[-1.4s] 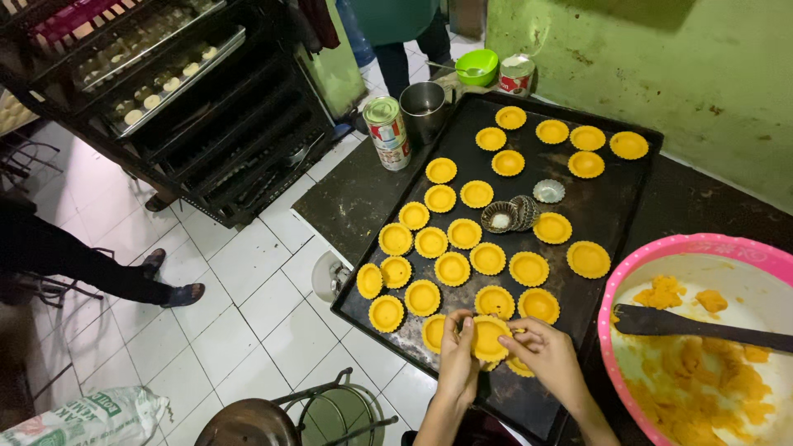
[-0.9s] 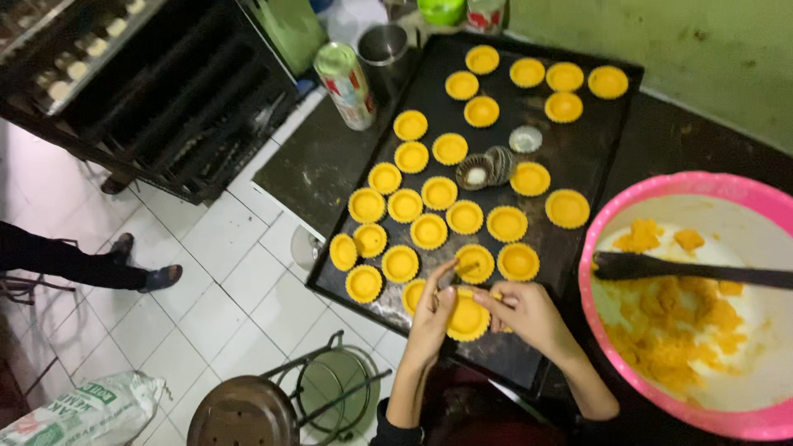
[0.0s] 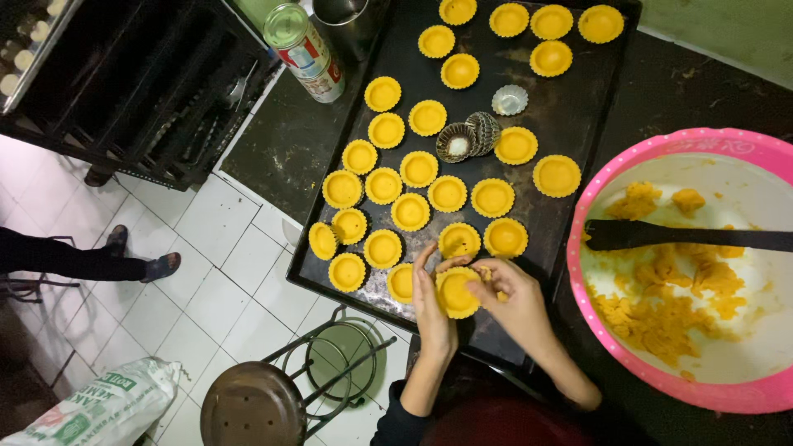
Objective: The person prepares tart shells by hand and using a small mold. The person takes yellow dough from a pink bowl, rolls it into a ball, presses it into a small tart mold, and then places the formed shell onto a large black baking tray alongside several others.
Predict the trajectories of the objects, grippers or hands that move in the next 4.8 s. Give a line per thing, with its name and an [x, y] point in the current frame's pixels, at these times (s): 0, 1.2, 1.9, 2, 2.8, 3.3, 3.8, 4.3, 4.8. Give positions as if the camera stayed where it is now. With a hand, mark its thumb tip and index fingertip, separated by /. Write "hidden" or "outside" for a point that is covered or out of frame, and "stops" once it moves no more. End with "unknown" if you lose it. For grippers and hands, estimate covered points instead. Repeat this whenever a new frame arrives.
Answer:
fluted tart mold lined with yellow dough: [457, 292] [451, 318] [487, 330] stops
fluted metal tart mold: [482, 131] [482, 131] [482, 131] [482, 131] [491, 123] [497, 117] [546, 126] [515, 274] [615, 251]
left hand: [416, 271]/[434, 245] [433, 274]/[449, 262] [491, 294]/[498, 271] [489, 295]/[497, 273] [348, 239]/[320, 218] [345, 245]/[331, 235] [425, 254]/[426, 223] [554, 269]/[536, 239] [629, 246]/[648, 225]
right hand: [474, 276]/[471, 266] [474, 303]/[484, 313] [690, 310]/[679, 293] [699, 312]/[681, 286] [480, 162]/[452, 131] [506, 140]/[483, 97] [530, 167]/[525, 94] [642, 300]/[659, 290] [634, 308]/[581, 288]

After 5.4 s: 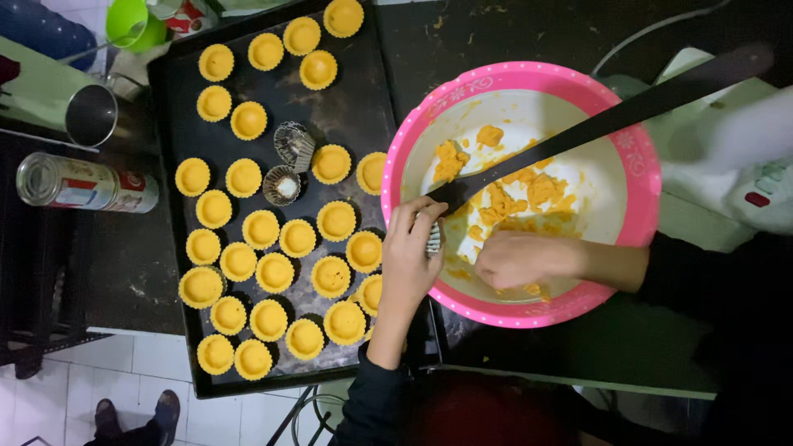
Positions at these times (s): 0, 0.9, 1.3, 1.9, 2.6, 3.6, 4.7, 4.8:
fluted metal tart mold: [432, 237] [430, 243] [419, 241] [397, 271] [385, 266] [391, 268] [325, 322] [319, 333]
lump of yellow dough: hidden [506, 246] [509, 232] [397, 272] [388, 259] [396, 261] [337, 305] [333, 313]
left hand: [438, 222]/[445, 206] [443, 224]/[443, 207] [441, 221]/[427, 202] [361, 223]/[410, 212] [371, 250]/[388, 228] [386, 247]/[398, 228] [325, 289]/[333, 270] [315, 303]/[329, 277]
right hand: [484, 274]/[499, 276] [496, 267]/[491, 242] [494, 248]/[482, 232] [407, 295]/[382, 251] [434, 178]/[447, 143] [445, 175]/[436, 155] [433, 275]/[420, 262] [467, 269]/[459, 254]

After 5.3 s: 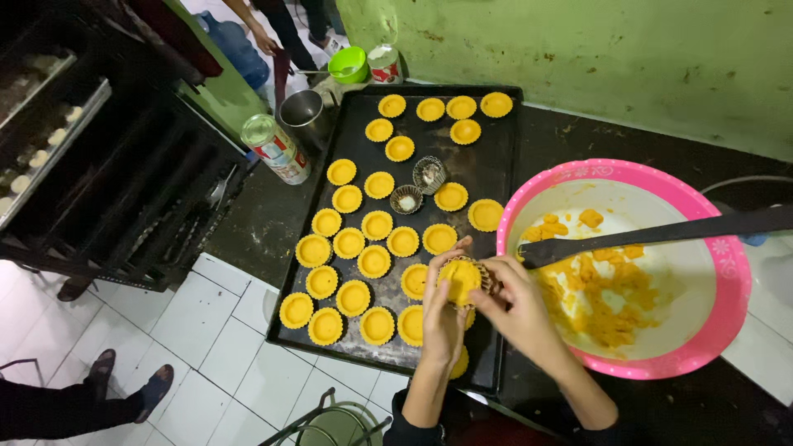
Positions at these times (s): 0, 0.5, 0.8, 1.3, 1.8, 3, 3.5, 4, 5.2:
fluted metal tart mold: [462, 281] [467, 274] [470, 277] [474, 271] [472, 279] [481, 287] [483, 291] [476, 287] [483, 287]
lump of yellow dough: [461, 281] [467, 274] [470, 277] [474, 271] [472, 279] [481, 287] [483, 291] [476, 287] [483, 287]
left hand: [455, 278]/[462, 256] [461, 269]/[459, 256] [459, 272]/[458, 256] [468, 267]/[463, 249] [465, 268]/[462, 258] [469, 276]/[477, 263] [466, 283]/[473, 268] [459, 279]/[456, 252] [469, 277]/[462, 249]
right hand: [472, 290]/[475, 265] [477, 268]/[475, 255] [475, 268]/[469, 253] [481, 264]/[479, 252] [476, 270]/[482, 264] stops

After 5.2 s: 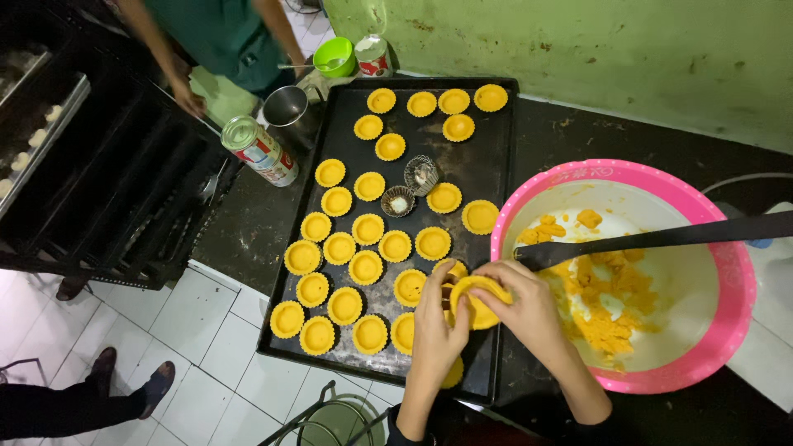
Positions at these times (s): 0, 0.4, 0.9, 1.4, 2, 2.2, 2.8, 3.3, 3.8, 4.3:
fluted metal tart mold: [478, 302] [473, 307] [476, 352] [463, 333] [469, 332] [484, 344] [459, 321] [443, 341] [389, 281] [383, 280]
lump of yellow dough: [478, 302] [473, 307] [476, 352] [463, 333] [469, 332] [484, 344] [459, 321] [443, 341] [389, 281] [383, 280]
left hand: [463, 294]/[456, 263] [472, 300]/[475, 280] [480, 337]/[484, 343] [465, 308]/[467, 308] [460, 303]/[470, 319] [471, 314]/[494, 315] [434, 305]/[454, 300] [434, 320]/[432, 334] [354, 273]/[372, 257] [350, 272]/[369, 247]
right hand: [475, 288]/[478, 278] [468, 305]/[469, 283] [481, 334]/[470, 325] [559, 284]/[543, 269] [483, 319]/[478, 309] [517, 301]/[507, 296] [485, 320]/[486, 286] [443, 335]/[434, 328] [640, 233]/[614, 216] [612, 252]/[597, 226]

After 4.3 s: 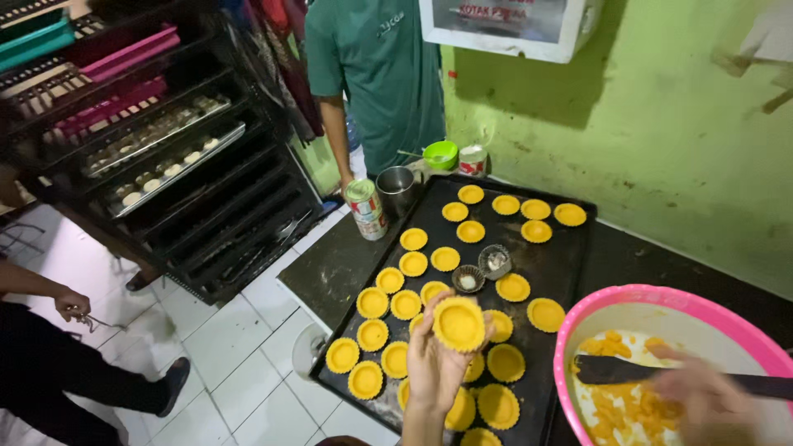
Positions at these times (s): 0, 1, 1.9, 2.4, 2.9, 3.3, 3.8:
fluted metal tart mold: [458, 325] [479, 396] [496, 393] [492, 400] [492, 400] [486, 406] [481, 403]
lump of yellow dough: [458, 325] [479, 396] [496, 393] [492, 400] [492, 400] [486, 406] [481, 403]
left hand: [434, 310]/[452, 295] [466, 367]/[482, 377] [477, 375]/[502, 386] [471, 382]/[503, 385] [463, 370]/[505, 382] [448, 375]/[508, 386] [443, 382]/[497, 386]
right hand: [676, 379]/[661, 349] [479, 382]/[486, 384] [497, 384]/[496, 381] [494, 388]/[493, 379] [488, 391]/[495, 386] stops

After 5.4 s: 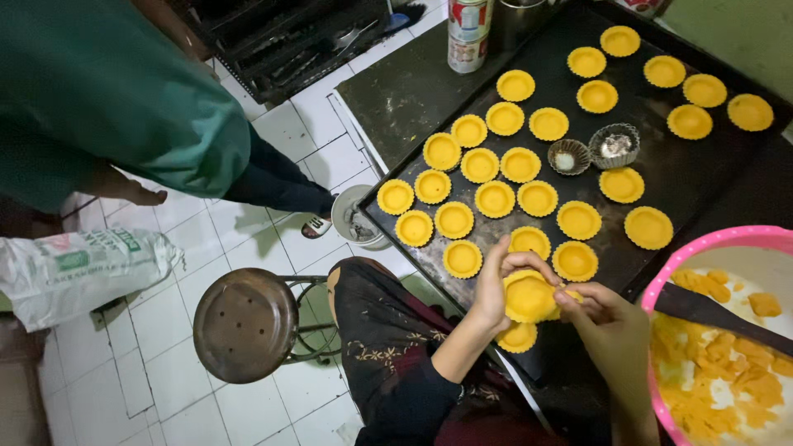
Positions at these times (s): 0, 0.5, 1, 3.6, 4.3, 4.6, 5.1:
fluted metal tart mold: [529, 297] [529, 281] [563, 283] [554, 261] [547, 276] [559, 285] [578, 330]
lump of yellow dough: [529, 297] [529, 281] [563, 283] [554, 261] [547, 276] [559, 285] [578, 330]
left hand: [509, 237]/[550, 280] [507, 246]/[523, 261] [540, 246]/[588, 264] [524, 241]/[537, 242] [511, 254]/[531, 250] [541, 257]/[565, 264] [601, 285]/[606, 291]

